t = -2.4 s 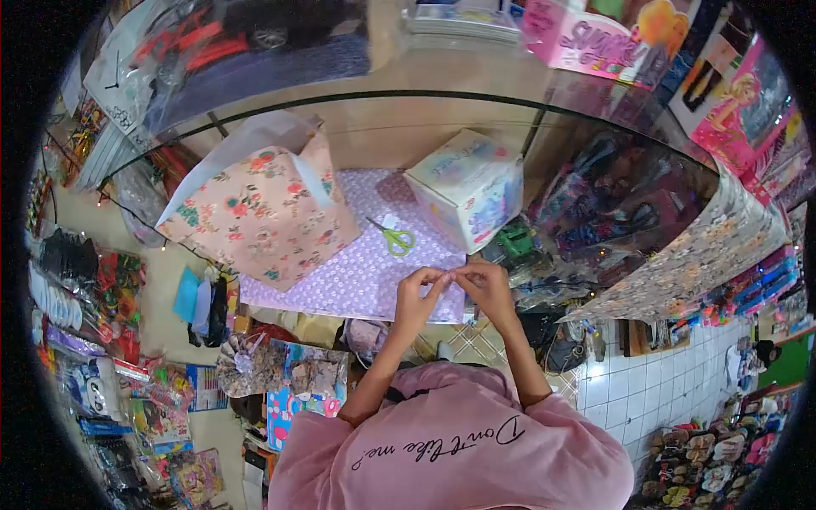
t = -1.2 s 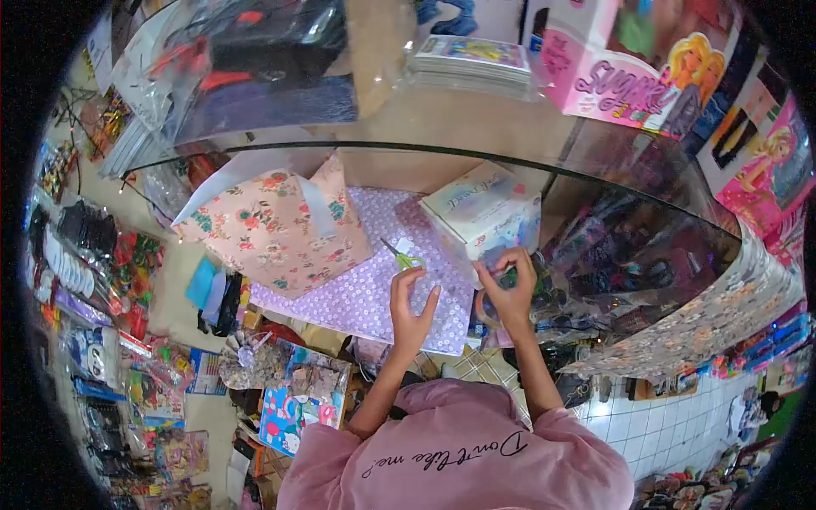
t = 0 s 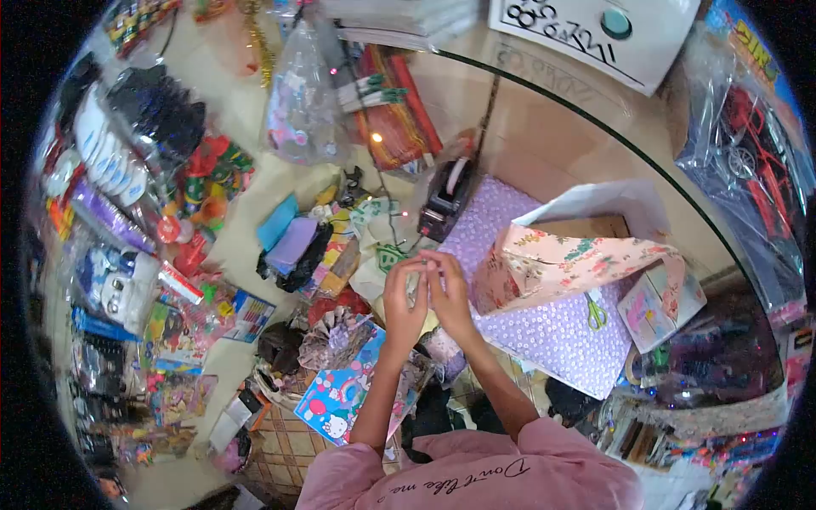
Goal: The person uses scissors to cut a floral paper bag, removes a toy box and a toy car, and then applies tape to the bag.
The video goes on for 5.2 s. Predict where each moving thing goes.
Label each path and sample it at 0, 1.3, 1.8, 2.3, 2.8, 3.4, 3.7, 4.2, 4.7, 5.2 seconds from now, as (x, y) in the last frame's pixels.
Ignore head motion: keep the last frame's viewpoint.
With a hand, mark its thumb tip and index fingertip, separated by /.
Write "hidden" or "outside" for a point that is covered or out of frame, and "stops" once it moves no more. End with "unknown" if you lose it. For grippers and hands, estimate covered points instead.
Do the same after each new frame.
white pastel toy box: (663, 303) (663, 303) (660, 303) (657, 302) (635, 354) (603, 399) (592, 423) (499, 497) (428, 486) (318, 418)
packaged green toy car: (653, 347) (653, 347) (653, 347) (658, 337) (658, 339) (638, 326) stops
left hand: (425, 278)/(423, 270) (643, 363)/(639, 340) (657, 340)/(647, 280) (662, 345)/(642, 315) (645, 396)/(603, 375) (613, 443)/(561, 433) (586, 464)/(569, 454) outside outside (324, 453)/(316, 447)
right hand: (428, 267)/(425, 252) (634, 385)/(641, 373) (648, 376)/(660, 358) (648, 372)/(666, 351) (670, 357)/(685, 341) (647, 344)/(654, 334) (629, 442)/(640, 401) outside/(490, 498) (456, 506)/(400, 489) (338, 438)/(292, 421)

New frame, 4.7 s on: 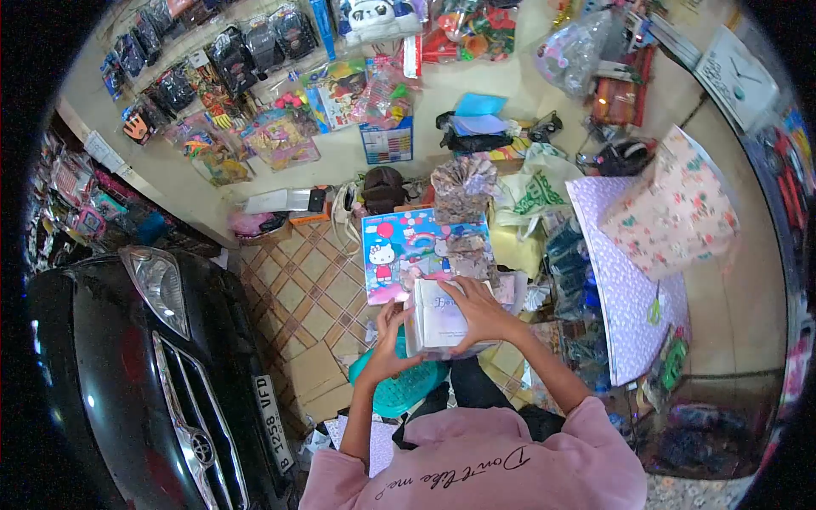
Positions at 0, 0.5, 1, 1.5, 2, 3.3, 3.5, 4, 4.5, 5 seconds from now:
white pastel toy box: (449, 316) (401, 216) (409, 224) stops
folded gray floral paper: (468, 259) (468, 259) (468, 259) (468, 259) (463, 246) (457, 244) (458, 242) (465, 244) stops
small pink paper bow: hidden (414, 275) (414, 275) (414, 275) (414, 275) (414, 275) (414, 275) (415, 276) (430, 274) (441, 254)
left hand: (423, 359)/(410, 310) (384, 235)/(379, 230) (400, 232)/(394, 230) (416, 231)/(398, 229) (438, 237)/(418, 221) (450, 267)/(438, 255) (450, 270)/(438, 257) (398, 281)/(387, 275) (399, 278)/(396, 269) (418, 288)/(425, 276)
right hand: (454, 352)/(443, 281) (400, 241)/(388, 195) (407, 241)/(397, 214) (438, 235)/(440, 211) (471, 221)/(472, 215) (465, 254)/(464, 232) (465, 254)/(464, 232) (424, 276)/(411, 255) (431, 280)/(430, 258) (438, 259)/(445, 239)

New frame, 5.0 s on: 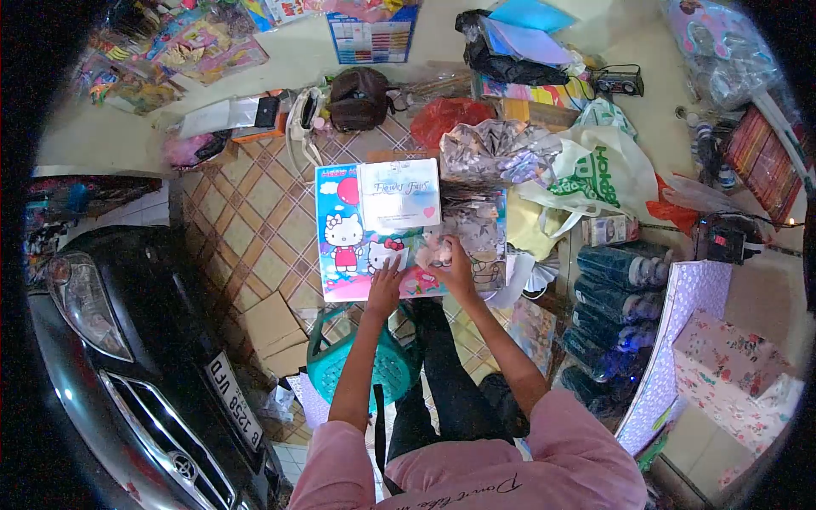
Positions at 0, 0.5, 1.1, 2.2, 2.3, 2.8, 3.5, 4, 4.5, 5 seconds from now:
packaged green toy car: (649, 454) (649, 454) (649, 454) (649, 454) (649, 454) (645, 472) (462, 437) (323, 299) (343, 258) (338, 241)
small white paper scrap: (400, 259) (383, 285) (475, 343) (588, 483) (608, 508) hidden hidden hidden hidden hidden
left hand: (395, 286)/(405, 268) (397, 317)/(392, 291) (476, 389)/(482, 375) (527, 455)/(537, 440) (535, 462)/(540, 449) (595, 490)/(597, 479) (466, 489)/(462, 462) (324, 338)/(330, 329) (355, 323)/(345, 306) (354, 335)/(346, 315)
right hand: (429, 266)/(445, 236) (432, 267)/(458, 236) (488, 339)/(484, 336) (581, 472)/(584, 461) (604, 497)/(616, 487) (629, 491)/(654, 488) (468, 461)/(478, 425) (331, 342)/(330, 302) (353, 289)/(336, 268) (349, 301)/(346, 273)

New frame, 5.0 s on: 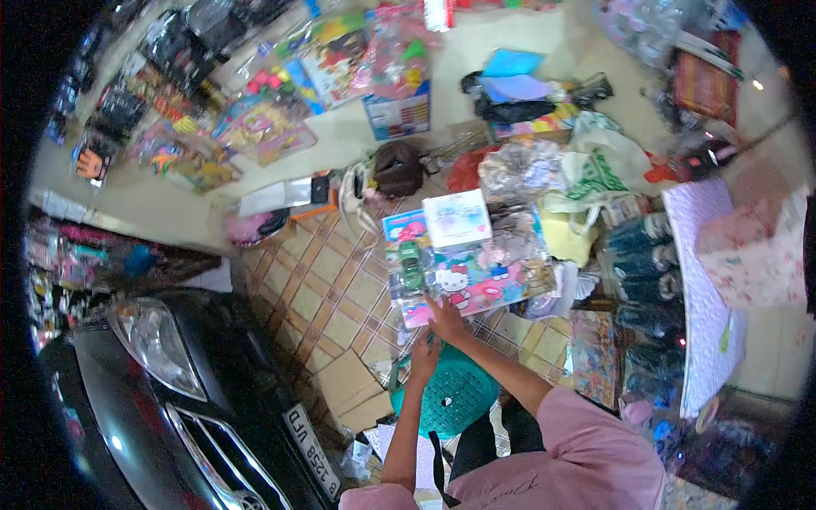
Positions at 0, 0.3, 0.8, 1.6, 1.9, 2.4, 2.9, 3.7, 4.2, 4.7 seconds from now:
roll of clear tape: (709, 414) (709, 414) (709, 414) (720, 417) (739, 420) (736, 445) (726, 465) (724, 458) (715, 456) (724, 436)
left hand: (440, 339)/(430, 327) (513, 358)/(512, 345) (680, 410)/(685, 384) (711, 427)/(719, 414) (722, 428)/(728, 412) (723, 474)/(764, 417) (702, 486)/(758, 433) (712, 478)/(743, 438) (701, 475)/(723, 445) (729, 449)/(750, 415)
right hand: (430, 317)/(426, 292) (498, 361)/(501, 345) (671, 407)/(682, 389) (712, 430)/(718, 424) (726, 441)/(733, 435) (713, 466)/(722, 460) (741, 467)/(749, 455) (738, 453)/(740, 448) (732, 450)/(736, 444) (728, 441)/(725, 433)

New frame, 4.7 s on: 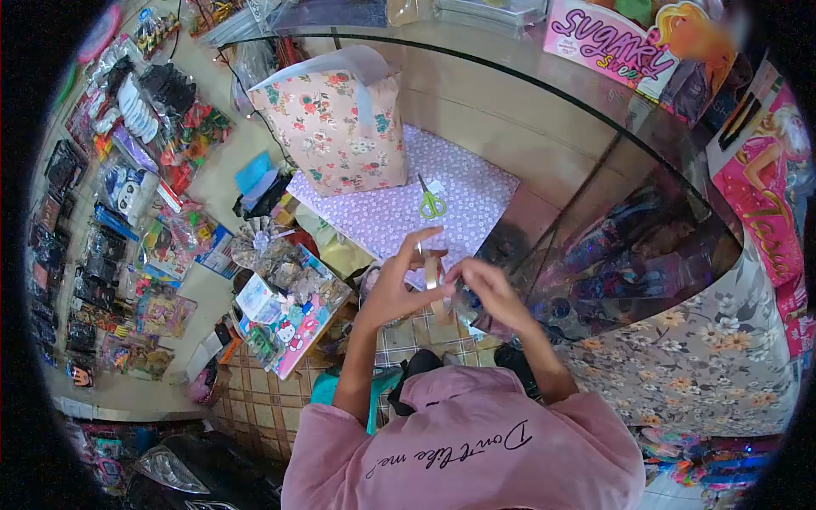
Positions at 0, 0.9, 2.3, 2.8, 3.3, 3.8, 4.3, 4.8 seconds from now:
roll of clear tape: (435, 280) (431, 218) (408, 225) (405, 225) (407, 218) (415, 220) (443, 220) (451, 214)
green-handled scissors: (430, 201) (430, 201) (426, 198) (453, 195) (450, 223) (457, 228) (477, 229) (479, 217)
left hand: (452, 285)/(437, 230) (366, 198)/(376, 187) (384, 184)/(397, 177) (390, 176)/(406, 171) (409, 175)/(427, 174) (428, 178)/(443, 174) (443, 168)/(460, 167) (422, 180)/(440, 178)
right hand: (458, 278)/(449, 275) (443, 230)/(448, 230) (432, 208)/(437, 196) (453, 213)/(457, 195) (449, 244)/(456, 212) (452, 244)/(460, 228) (478, 238)/(483, 226) (477, 225)/(484, 218)

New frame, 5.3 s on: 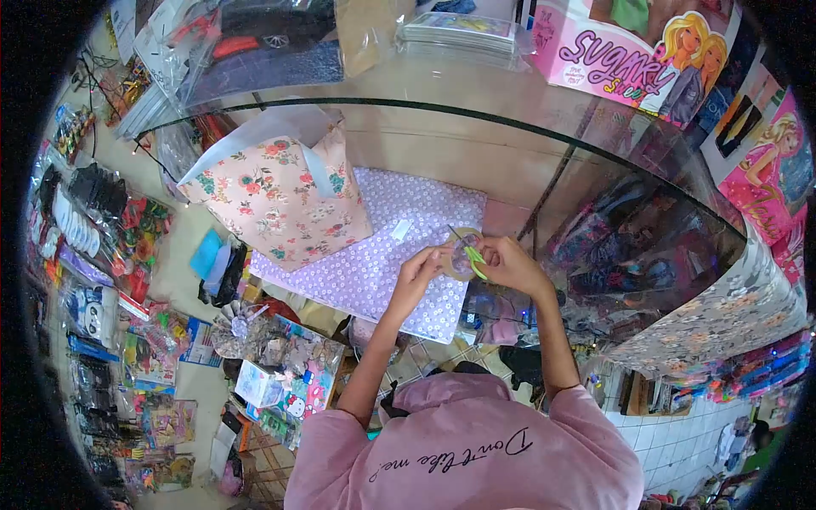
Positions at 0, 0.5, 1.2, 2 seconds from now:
roll of clear tape: (463, 254) (489, 258) (502, 267) (504, 267)
green-handled scissors: (471, 254) (487, 265) (512, 254) (431, 275)
left hand: (436, 253)/(451, 251) (464, 260)/(477, 260) (491, 271)/(489, 269) (376, 277)/(400, 258)
right hand: (472, 266)/(476, 258) (489, 274)/(494, 268) (510, 261)/(520, 246) (441, 282)/(433, 252)

